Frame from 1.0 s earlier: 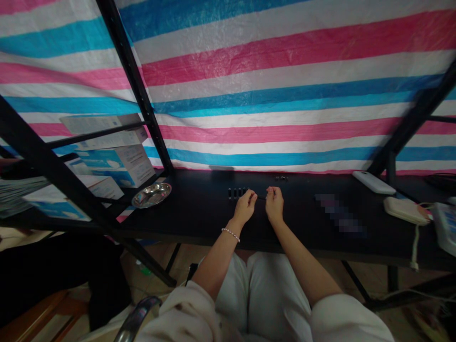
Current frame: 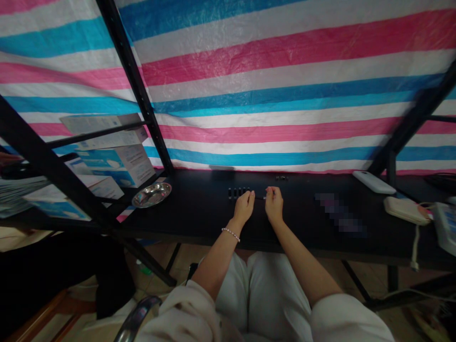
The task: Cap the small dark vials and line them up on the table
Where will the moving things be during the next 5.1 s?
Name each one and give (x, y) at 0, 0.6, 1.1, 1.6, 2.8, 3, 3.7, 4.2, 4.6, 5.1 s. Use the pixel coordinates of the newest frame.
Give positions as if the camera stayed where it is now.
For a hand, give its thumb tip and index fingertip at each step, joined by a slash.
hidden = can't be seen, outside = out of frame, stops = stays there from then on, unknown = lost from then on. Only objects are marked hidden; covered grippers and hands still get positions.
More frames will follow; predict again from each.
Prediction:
small dark vial: (257, 198) (258, 197) (250, 193) (252, 193) (261, 193) (267, 189) (272, 189) stops
small clear cap: (265, 198) (264, 197) hidden hidden (274, 188) stops
left hand: (254, 193)/(252, 203) (258, 194)/(254, 201) (252, 191)/(249, 191) (255, 194)/(252, 193) (264, 197)/(262, 198) (269, 193)/(267, 194) (272, 192)/(271, 193) stops
right hand: (270, 189)/(267, 191) (271, 188)/(267, 190) (253, 198)/(251, 197) (255, 197)/(252, 196) (273, 187)/(274, 188) (276, 187)/(276, 186) (275, 192)/(273, 190) stops

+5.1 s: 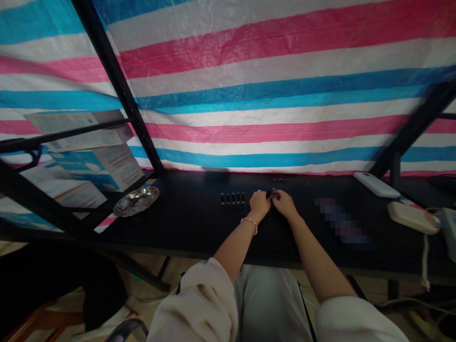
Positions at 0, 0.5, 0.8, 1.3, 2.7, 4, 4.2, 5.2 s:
left hand: (269, 198)/(268, 198) (269, 198)/(268, 198) (269, 198)/(268, 197) (262, 209)/(261, 206) (240, 204)/(235, 215) (247, 204)/(245, 207) (245, 203)/(244, 209) (243, 201)/(242, 211)
right hand: (275, 198)/(272, 193) (278, 197)/(275, 191) (279, 196)/(275, 190) (282, 189)/(283, 182) (245, 197)/(243, 194) (249, 205)/(243, 192) stops

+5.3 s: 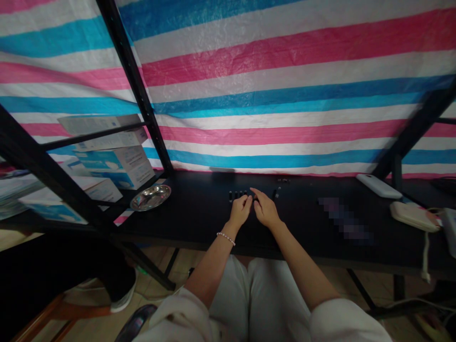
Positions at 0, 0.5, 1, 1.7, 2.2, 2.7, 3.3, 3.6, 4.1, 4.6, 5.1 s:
small dark vial: (253, 197) (255, 197) (255, 197) (255, 196) (255, 197) (254, 197) (251, 195) (250, 197) (253, 198) (266, 200) (268, 189)
small clear cap: hidden hidden hidden hidden hidden hidden hidden hidden hidden (273, 206) (287, 195)
left hand: (251, 197)/(250, 207) (256, 201)/(256, 199) (251, 197)/(253, 192) (251, 198)/(253, 194) (251, 198)/(252, 197) (250, 196)/(250, 203) (251, 195)/(249, 196) (252, 197)/(249, 196) (255, 199)/(253, 199) (269, 202)/(268, 201) (270, 186)/(270, 188)
right hand: (255, 203)/(251, 189) (259, 201)/(256, 186) (267, 191)/(264, 187) (261, 191)/(262, 190) (261, 191)/(262, 190) (260, 191)/(261, 190) (256, 194)/(254, 197) (252, 202)/(251, 201) (258, 205)/(259, 208) (274, 208)/(273, 208) (291, 200)/(292, 201)

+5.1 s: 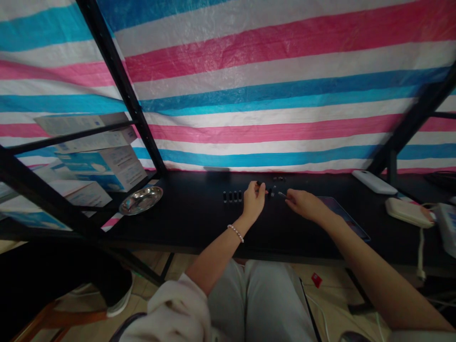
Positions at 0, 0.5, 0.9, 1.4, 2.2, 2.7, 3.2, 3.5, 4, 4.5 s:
small dark vial: (240, 196) (240, 196) (240, 196) (240, 196) (240, 196) (240, 196) (239, 194) (241, 194) (255, 191) (252, 197)
small clear cap: (281, 195) (276, 193) (274, 194) stops
left hand: (264, 187)/(264, 188) (267, 197)/(266, 196) (269, 198)/(268, 198) (267, 197)/(267, 197) (267, 197)/(265, 195) (242, 197)/(239, 188) (242, 196)/(239, 190) (242, 195)/(242, 193) (256, 189)/(253, 189) (253, 194)/(251, 195)
right hand: (285, 200)/(287, 200) (276, 194)/(276, 195) (274, 197)/(273, 198) (273, 198)/(274, 198) (273, 199)/(274, 199) (272, 199)/(274, 200) (272, 199)/(275, 200) (272, 196)/(280, 195) (267, 189)/(264, 188) (257, 194)/(257, 194)

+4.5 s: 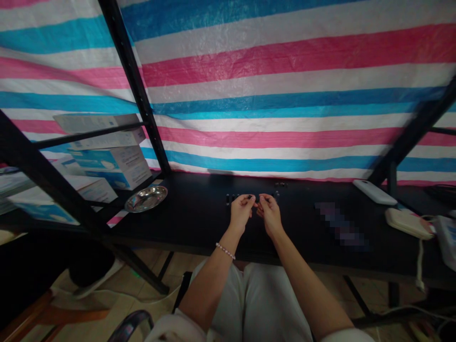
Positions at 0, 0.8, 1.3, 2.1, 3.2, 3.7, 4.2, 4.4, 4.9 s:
small dark vial: (255, 200) (253, 207) (251, 211) (248, 210) (247, 196) (261, 202) (263, 200) stops
small clear cap: hidden hidden (256, 208) (253, 208) (253, 204) (284, 197) (278, 200) stops
left hand: (257, 197)/(255, 198) (252, 201)/(250, 205) (250, 203)/(249, 207) (247, 203)/(245, 208) (250, 196)/(247, 195) (264, 203)/(262, 202) (265, 202)/(264, 201) (265, 203)/(264, 201) (267, 206)/(266, 202)
right hand: (261, 197)/(261, 197) (260, 204)/(261, 202) (259, 208)/(257, 206) (256, 210)/(254, 206) (256, 209)/(255, 210) (283, 196)/(284, 198) (277, 204)/(278, 205) stops

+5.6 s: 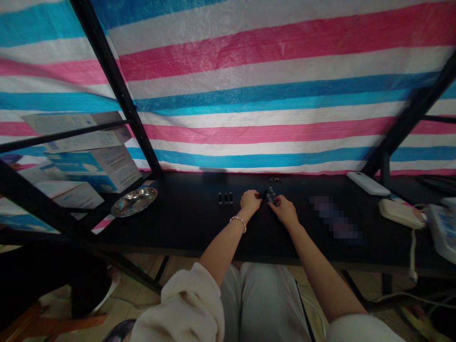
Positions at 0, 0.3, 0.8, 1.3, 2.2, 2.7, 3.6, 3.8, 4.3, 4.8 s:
small dark vial: (231, 198) (231, 198) (231, 198) (236, 196) (248, 193) (246, 196) (245, 198) (245, 197) (247, 202) (253, 198)
small clear cap: hidden hidden hidden hidden hidden hidden (245, 206) (257, 203) (275, 207) (274, 203)
left hand: (262, 201)/(260, 197) (261, 200)/(260, 196) (262, 200)/(260, 196) (246, 193)/(245, 186) (247, 190)/(245, 189) (244, 192)/(242, 193) (247, 196)/(245, 194) (248, 199)/(247, 196) (250, 204)/(250, 202) (254, 200)/(253, 197)
right hand: (269, 203)/(274, 202) (270, 203)/(274, 202) (270, 203)/(274, 201) (270, 198)/(280, 195) (272, 197)/(274, 194) (252, 190)/(254, 191) (246, 208)/(245, 208) (256, 210)/(256, 209) (274, 208)/(277, 209) (274, 204)/(276, 203)

